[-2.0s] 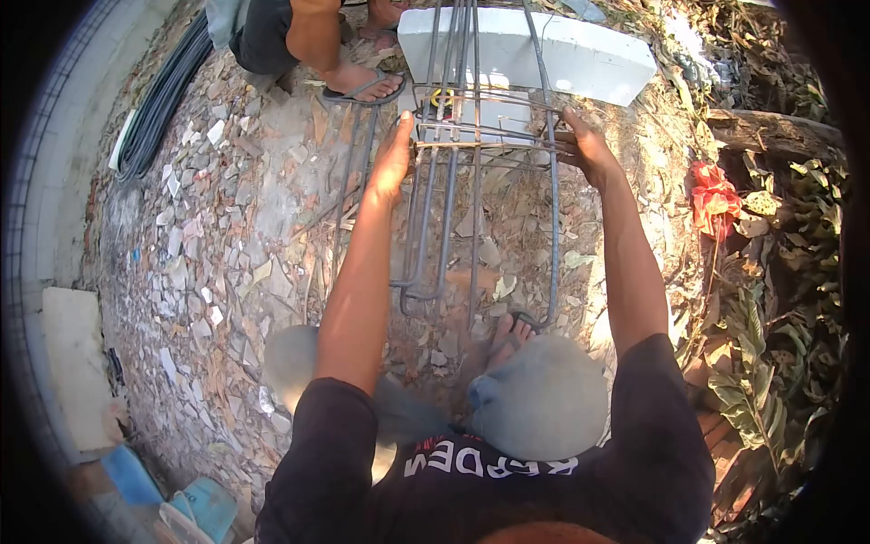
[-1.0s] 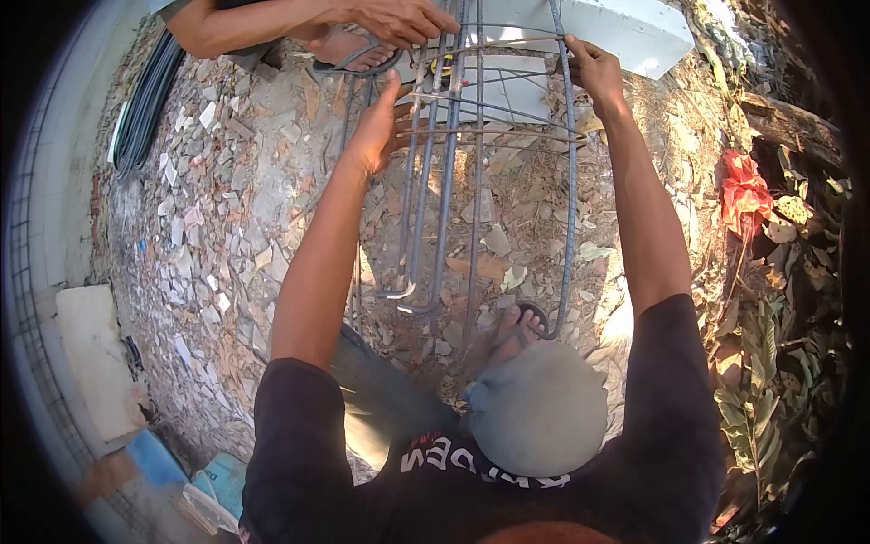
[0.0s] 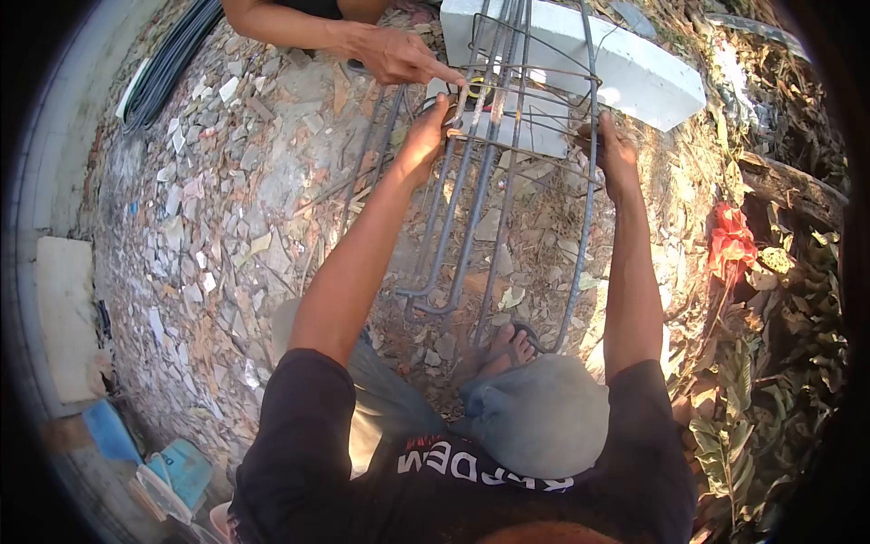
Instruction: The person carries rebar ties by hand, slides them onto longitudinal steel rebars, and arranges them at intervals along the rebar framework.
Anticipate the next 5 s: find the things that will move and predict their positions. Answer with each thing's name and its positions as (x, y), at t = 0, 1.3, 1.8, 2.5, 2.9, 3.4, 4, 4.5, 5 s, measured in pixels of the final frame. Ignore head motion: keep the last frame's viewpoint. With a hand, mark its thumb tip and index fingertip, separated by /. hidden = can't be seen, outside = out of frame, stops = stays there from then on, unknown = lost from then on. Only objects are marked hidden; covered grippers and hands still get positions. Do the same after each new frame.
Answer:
rectangular rebar tie: (519, 150) (524, 138) (545, 130) (545, 130) (545, 130) (545, 130) (525, 118) (510, 135) (511, 136)
rectangular rebar tie: (525, 120) (537, 75) (537, 75) (533, 70) (519, 60) stops
rectangular rebar tie: (530, 90) (530, 90) (530, 90) (543, 55) (529, 43) stops
left hand: (446, 93)/(460, 107) (447, 111)/(455, 132) (436, 118)/(413, 115) (430, 200)/(410, 164) (431, 205)/(398, 171) (441, 196)/(399, 175) (467, 193)/(430, 171) (466, 203)/(429, 183) (477, 202)/(438, 180)
right hand: (604, 114)/(586, 129) (616, 160)/(578, 168) (613, 97)/(608, 94) (604, 89)/(599, 85) (609, 74)/(601, 62) (594, 140)/(583, 139) (580, 129)/(567, 135) (584, 139)/(576, 146) (606, 86)/(602, 82)

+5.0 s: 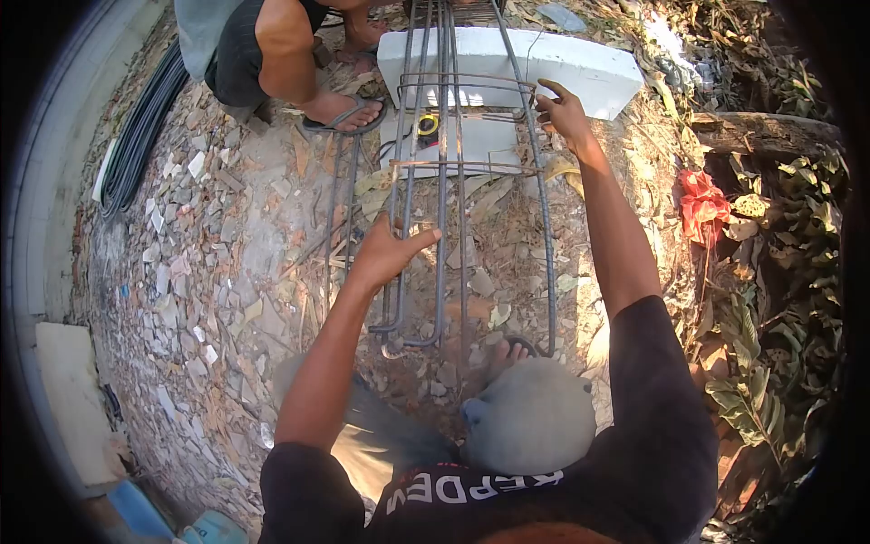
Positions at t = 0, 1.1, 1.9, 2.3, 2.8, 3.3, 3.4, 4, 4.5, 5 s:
rectangular rebar tie: (468, 76) (468, 76) (448, 78) (448, 57) (456, 60) stops
left hand: (440, 235)/(403, 222) (435, 238)/(401, 227) (434, 222)/(394, 223) (417, 211)/(383, 215) (386, 207)/(372, 204) (345, 235)/(328, 221) (346, 245)/(330, 232) outside/(332, 528) outside unknown
right hand: (541, 94)/(537, 91) (539, 72)/(540, 59) (479, 70)/(480, 64) (474, 55)/(481, 43) (472, 172)/(475, 168) (462, 347)/(441, 306) (452, 389)/(431, 350) outside/(577, 512) unknown

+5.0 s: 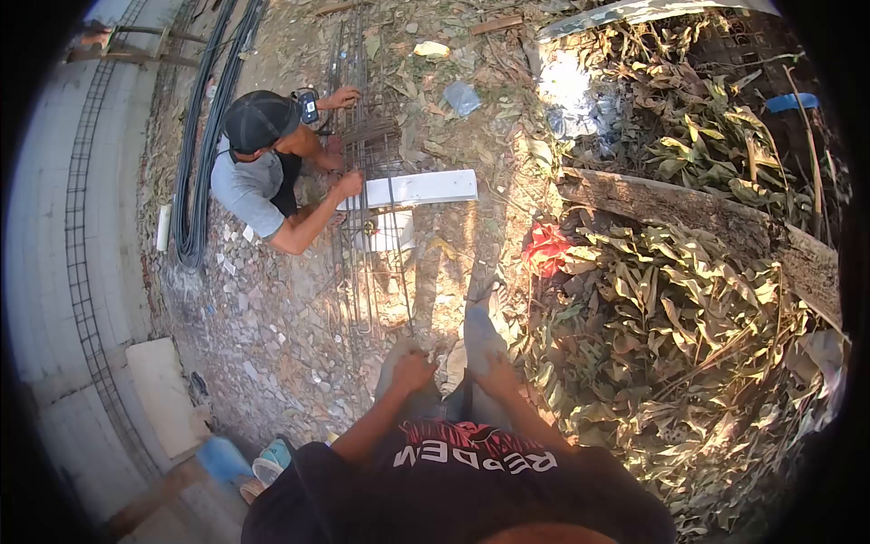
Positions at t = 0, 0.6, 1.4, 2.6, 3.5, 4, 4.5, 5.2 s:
wooden plank piece: (496, 24) (496, 24) (496, 24) (489, 31) (406, 154) (411, 182) stops
left hand: (435, 365)/(425, 356) (422, 283)/(422, 294) (445, 274)/(453, 279) (435, 279)/(437, 281) (398, 320)/(393, 316) (392, 325)/(373, 314) stops
right hand: (471, 375)/(489, 349) (555, 296)/(562, 283) (527, 106)/(533, 99) (501, 28)/(501, 19) (427, 152)/(411, 142) (422, 190)/(418, 178) (431, 193)/(427, 182) (431, 193)/(427, 180)

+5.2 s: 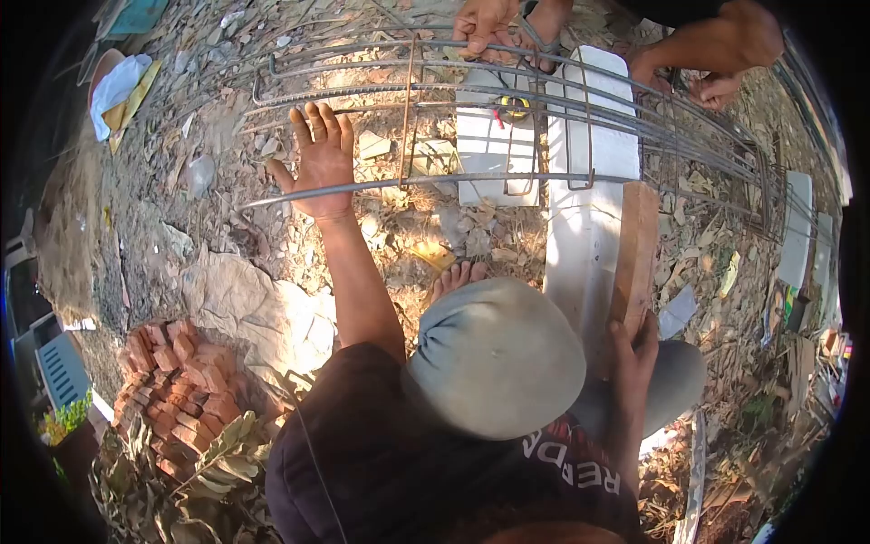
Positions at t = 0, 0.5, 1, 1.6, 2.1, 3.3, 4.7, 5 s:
wooden plank piece: (635, 265) (638, 272) (637, 269) (628, 268) (636, 238) (630, 149) (638, 144) (637, 149)
long steel rebar framework: (578, 125) (580, 120) (586, 123) (590, 127) (598, 125) (599, 113) (600, 125) (606, 129)
left hand: (260, 162)/(295, 107) (260, 156)/(300, 106) (267, 161)/(319, 115) (243, 166)/(304, 97) (227, 167)/(290, 94) (220, 156)/(287, 89) (227, 178)/(287, 107) (231, 189)/(286, 111)
right hand: (616, 324)/(633, 305) (616, 327)/(634, 306) (615, 329)/(630, 309) (604, 330)/(632, 310) (609, 294)/(638, 277) (609, 221)/(648, 210) (631, 197)/(643, 204) (624, 209)/(641, 213)

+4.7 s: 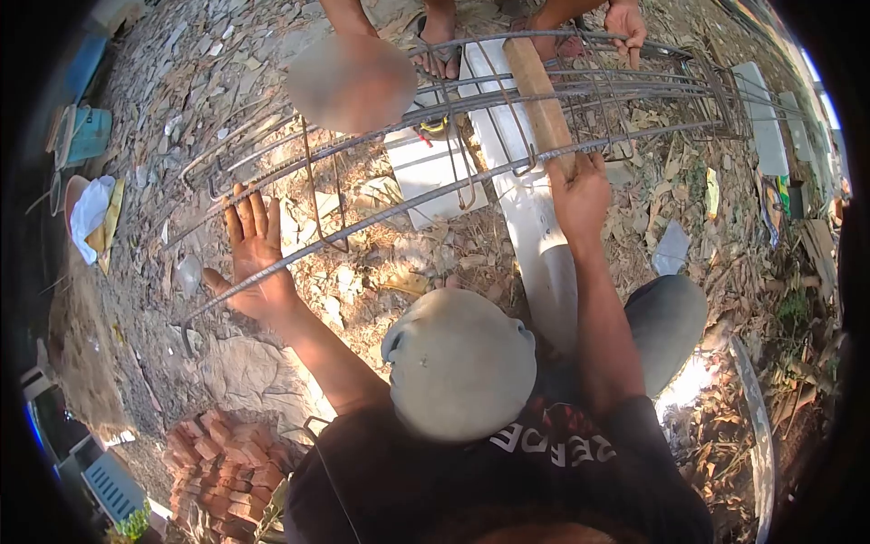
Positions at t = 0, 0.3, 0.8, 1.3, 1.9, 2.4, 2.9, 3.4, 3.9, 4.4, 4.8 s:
long steel rebar framework: (496, 109) (499, 110) (507, 119) (499, 119) (495, 114) (541, 116) stops
left hand: (200, 270)/(229, 199) (204, 278)/(228, 204) (209, 288)/(232, 216) (210, 282)/(234, 212) (243, 273)/(270, 223) (474, 248)/(463, 236) unknown
right hand: (553, 161)/(570, 162) (552, 175)/(573, 171) (552, 186)/(570, 177) (554, 179)/(572, 172) (620, 234)/(642, 196) (699, 312)/(710, 292) (741, 349)/(740, 333) unknown

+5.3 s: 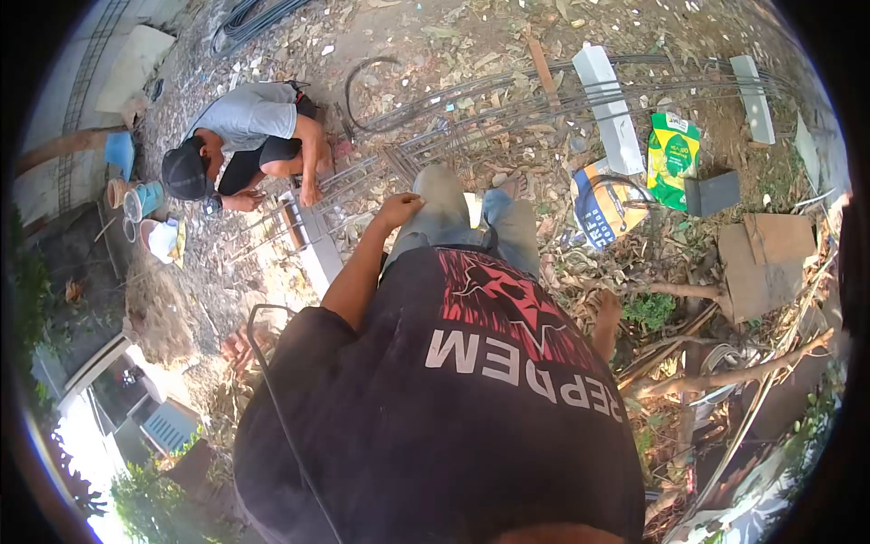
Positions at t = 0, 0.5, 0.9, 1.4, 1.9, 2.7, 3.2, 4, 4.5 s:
bundle of rebar ties: (402, 166) (402, 166) (402, 166) (402, 166) (402, 166) (402, 166) (402, 166) (430, 163) (497, 133)
left hand: (422, 201)/(418, 200) (452, 158)/(448, 156) (443, 59)/(439, 64) (408, 48)/(419, 59) (482, 23)/(488, 30) (525, 33)/(524, 34) (476, 129)/(485, 128) (460, 146)/(458, 144) (500, 135)/(503, 134)
right hand: (604, 292)/(603, 291) (630, 119)/(630, 117) (592, 60)/(594, 62) outside outside (385, 74)/(383, 79) (417, 158)/(412, 167) (428, 157)/(423, 159) (475, 132)/(471, 133)

